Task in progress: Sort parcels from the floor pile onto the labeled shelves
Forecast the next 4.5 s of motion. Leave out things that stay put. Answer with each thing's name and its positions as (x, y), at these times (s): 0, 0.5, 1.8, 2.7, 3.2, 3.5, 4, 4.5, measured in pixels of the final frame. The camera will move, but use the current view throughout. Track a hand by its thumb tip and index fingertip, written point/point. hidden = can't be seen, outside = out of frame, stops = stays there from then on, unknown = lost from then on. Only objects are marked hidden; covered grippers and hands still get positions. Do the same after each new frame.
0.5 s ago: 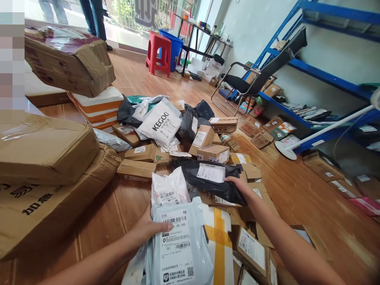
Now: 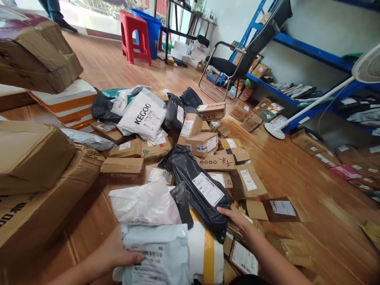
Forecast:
bunch of pale blue and white mailers: (153, 236) (141, 219) (169, 215) (161, 198) (164, 191) (166, 201) (140, 238) (130, 247)
long black plastic mailer: (197, 188) (197, 185) (190, 191) (146, 158) (144, 156) (141, 159) (134, 166) (134, 166)
white plastic mailer with shipping label: (160, 176) (160, 176) hidden hidden (175, 162) (183, 145) (170, 219) (159, 233)
left hand: (142, 254)/(151, 223) (132, 207)/(137, 202) (161, 196)/(166, 197) (150, 195)/(143, 195) (152, 190)/(151, 187) (152, 191)/(146, 186) (148, 211)/(159, 211) (137, 225)/(155, 221)
right hand: (218, 209)/(214, 203) (216, 213)/(214, 200) (194, 251)/(187, 238) unknown

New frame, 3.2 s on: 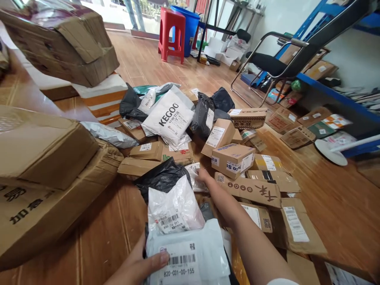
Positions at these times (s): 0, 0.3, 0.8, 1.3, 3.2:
bunch of pale blue and white mailers: (183, 244) (184, 269) outside outside (147, 263)
long black plastic mailer: (161, 176) (157, 180) (146, 192) (146, 192) (166, 186)
white plastic mailer with shipping label: (195, 177) (215, 166) outside hidden outside
left hand: (166, 250)/(165, 221) (167, 250)/(158, 220) outside outside outside/(161, 229)
right hand: (196, 178)/(196, 176) (227, 166)/(224, 163) outside outside outside

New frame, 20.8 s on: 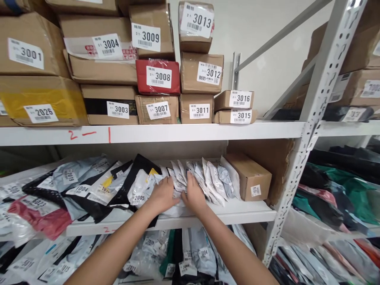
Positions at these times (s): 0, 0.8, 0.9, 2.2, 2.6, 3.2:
small white plastic packet: hidden hidden hidden (203, 190) (210, 191) (197, 182)
left hand: (178, 199)/(174, 182) (176, 201)/(179, 199) (173, 201)/(177, 197) (191, 179)/(190, 178) (199, 175)/(196, 175) (197, 168)/(196, 175)
right hand: (184, 191)/(186, 173) (183, 195)/(183, 179) (181, 192)/(182, 182) (204, 201)/(203, 189) (217, 195)/(224, 189) (200, 192)/(197, 192)

